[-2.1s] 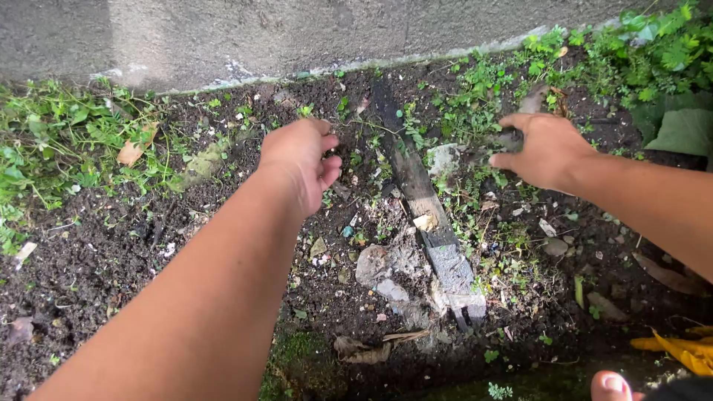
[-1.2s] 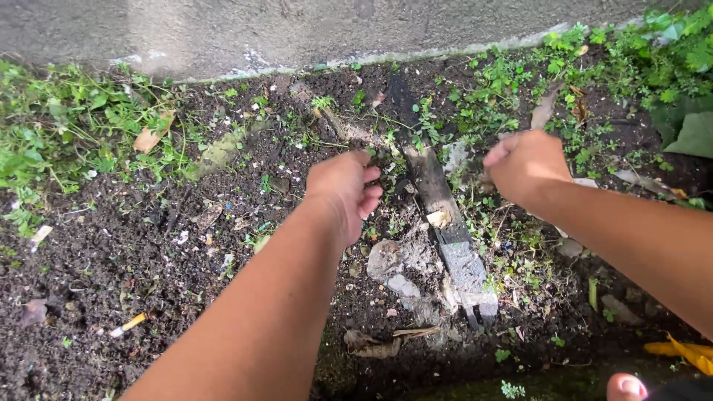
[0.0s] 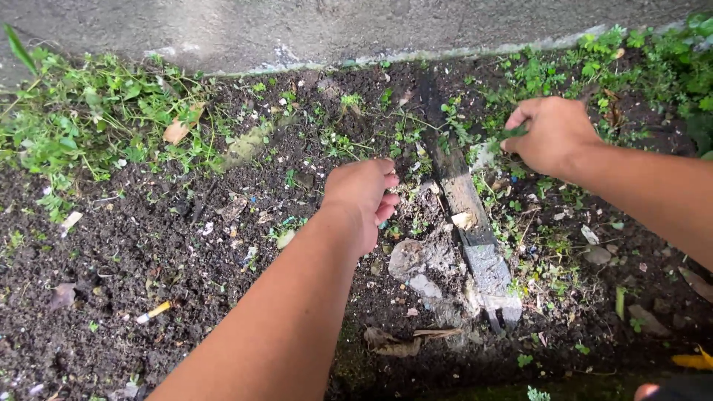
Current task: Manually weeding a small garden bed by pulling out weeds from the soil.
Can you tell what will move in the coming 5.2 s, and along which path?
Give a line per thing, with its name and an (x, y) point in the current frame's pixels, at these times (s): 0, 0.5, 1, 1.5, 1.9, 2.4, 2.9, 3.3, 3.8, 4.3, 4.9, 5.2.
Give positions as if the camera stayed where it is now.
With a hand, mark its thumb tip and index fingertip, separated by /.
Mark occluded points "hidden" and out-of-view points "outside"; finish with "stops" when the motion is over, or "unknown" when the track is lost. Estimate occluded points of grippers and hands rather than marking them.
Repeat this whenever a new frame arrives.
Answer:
broad-leaved green weed sprig: (507, 136) (306, 171) (306, 171) (306, 171) hidden hidden hidden hidden hidden hidden hidden hidden
small-leaved weed clump: hidden (569, 115) (441, 131) hidden hidden hidden hidden hidden hidden hidden hidden hidden
weed with pale lobed leaves: hidden hidden hidden hidden hidden hidden (459, 124) (459, 124) (461, 118) (352, 121) stops
left hand: (388, 164)/(391, 170) (391, 167)/(389, 171) (391, 168)/(396, 174) (379, 161)/(384, 163) (346, 146)/(346, 144) (355, 162)/(355, 158) (356, 161)/(357, 158) (359, 161)/(359, 160) (336, 163)/(323, 159) (306, 118)/(312, 115) (312, 147)/(293, 142) (305, 154)/(291, 149)
right hand: (500, 153)/(518, 128) (553, 130)/(586, 99) (490, 129)/(492, 109) (572, 163)/(569, 157) (452, 147)/(452, 139) (558, 148)/(546, 155) (494, 187)/(496, 182) (478, 186)/(486, 182) (455, 142)/(447, 113) (465, 89)/(477, 59) (431, 80)/(419, 75) (503, 104)/(507, 75)

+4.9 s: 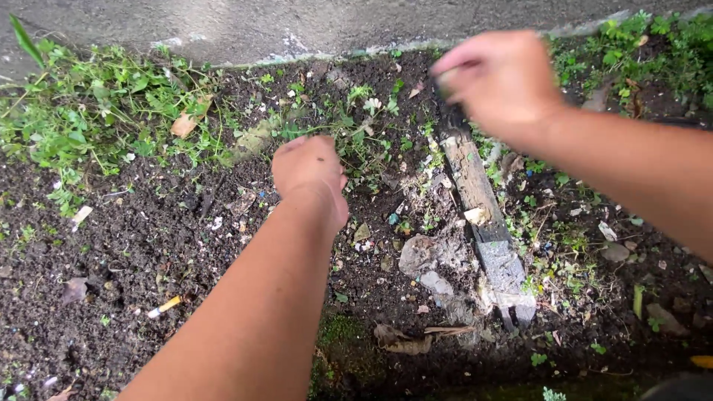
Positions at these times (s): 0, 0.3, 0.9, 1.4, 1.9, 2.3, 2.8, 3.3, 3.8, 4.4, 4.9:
left hand: (327, 143)/(308, 137) (319, 150)/(305, 145) (340, 151)/(331, 144) (346, 157)/(341, 151) (345, 158)/(340, 156) (347, 157)/(346, 154) stops
right hand: (449, 75)/(437, 70) (523, 101)/(528, 70) (408, 123)/(408, 106) (540, 94)/(537, 94) (549, 77)/(571, 42) (551, 75)/(554, 71) (487, 85)/(509, 54) (443, 140)/(444, 90) (511, 87)/(533, 79) (428, 169)/(440, 117) (435, 219)/(436, 164)

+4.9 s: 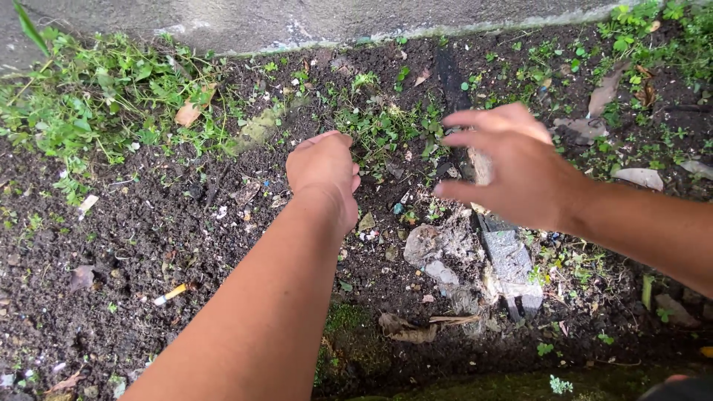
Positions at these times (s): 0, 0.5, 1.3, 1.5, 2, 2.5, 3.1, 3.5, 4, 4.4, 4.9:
left hand: (347, 142)/(345, 138) (349, 140)/(347, 139) (345, 140)/(338, 136) (343, 141)/(341, 139) (346, 141)/(343, 137) (340, 137)/(322, 131) (343, 138)/(331, 135) (348, 141)/(334, 135) (344, 138)/(334, 135) (345, 140)/(337, 135) (345, 135)/(326, 129)
right hand: (438, 207)/(440, 149) (532, 196)/(544, 156) (501, 139)/(536, 87) (497, 136)/(524, 108) (589, 52)/(573, 73) (491, 103)/(521, 68) (409, 146)/(405, 91) (512, 81)/(549, 50) (507, 79)/(534, 63) (492, 75)/(515, 82) (533, 79)/(579, 58)

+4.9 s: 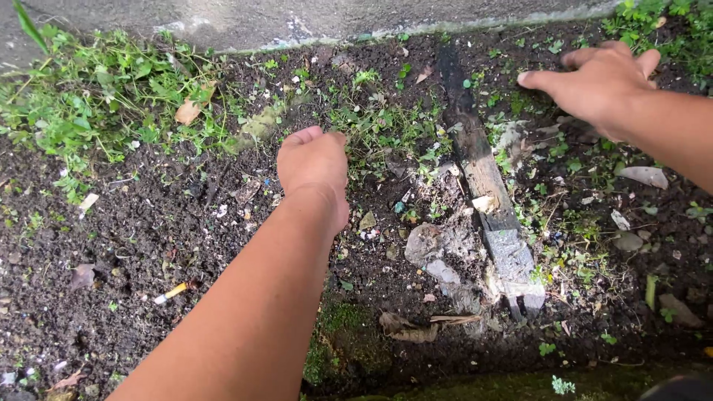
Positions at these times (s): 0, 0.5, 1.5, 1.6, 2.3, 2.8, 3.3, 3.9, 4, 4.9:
left hand: (341, 137)/(322, 130) (344, 135)/(330, 131) (360, 131)/(341, 116) (354, 132)/(337, 119) (371, 149)/(366, 141) (369, 150)/(364, 141) (368, 148)/(364, 142) (367, 152)/(364, 144) (367, 153)/(364, 144) (384, 166)/(374, 160)
right hand: (528, 79)/(573, 58) (534, 66)/(563, 60) (578, 169)/(610, 155) (596, 181)/(628, 173) (532, 249)/(527, 224) (547, 277)/(541, 242) (568, 279)/(568, 251) (566, 226)/(572, 225) (569, 251)/(565, 238) (518, 219)/(525, 229)

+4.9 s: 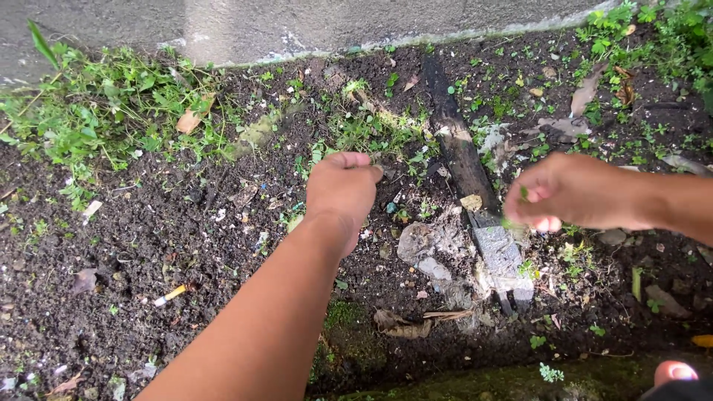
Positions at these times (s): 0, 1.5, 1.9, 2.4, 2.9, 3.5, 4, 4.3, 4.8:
left hand: (378, 170)/(370, 164) (382, 219)/(379, 216) (335, 106)/(312, 94) (337, 144)/(336, 139) (397, 187)/(403, 188) (560, 374)/(533, 372) (564, 388)/(559, 394) (536, 378)/(547, 385) (322, 123)/(313, 87)
right hand: (507, 219)/(515, 229) (529, 167)/(525, 146) (536, 218)/(533, 186) (565, 265)/(586, 258) (526, 244)/(529, 244) (602, 333)/(616, 324) (490, 147)/(470, 142) (493, 185)/(490, 187) (591, 161)/(621, 145)

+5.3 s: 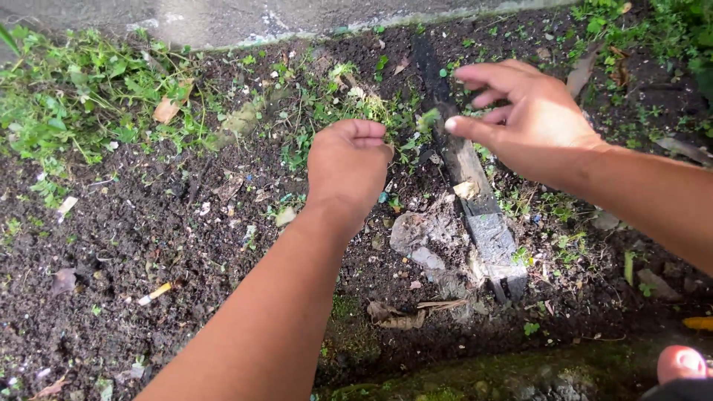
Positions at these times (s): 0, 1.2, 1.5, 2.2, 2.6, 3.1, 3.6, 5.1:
small weed with soil: hidden hidden hidden hidden (502, 123) (433, 115) hidden hidden
left hand: (389, 151)/(385, 138) (372, 147)/(370, 136) (373, 148)/(371, 137) (372, 152)/(370, 141) (372, 157)/(370, 148) (373, 152)/(370, 144) (353, 144)/(352, 133) (383, 146)/(379, 135)
right hand: (448, 127)/(456, 82) (557, 108)/(553, 113) (519, 101)/(520, 102) (540, 143)/(559, 156) (502, 135)/(511, 123) (456, 107)/(458, 87) (453, 81)/(446, 54) (520, 131)/(528, 110)

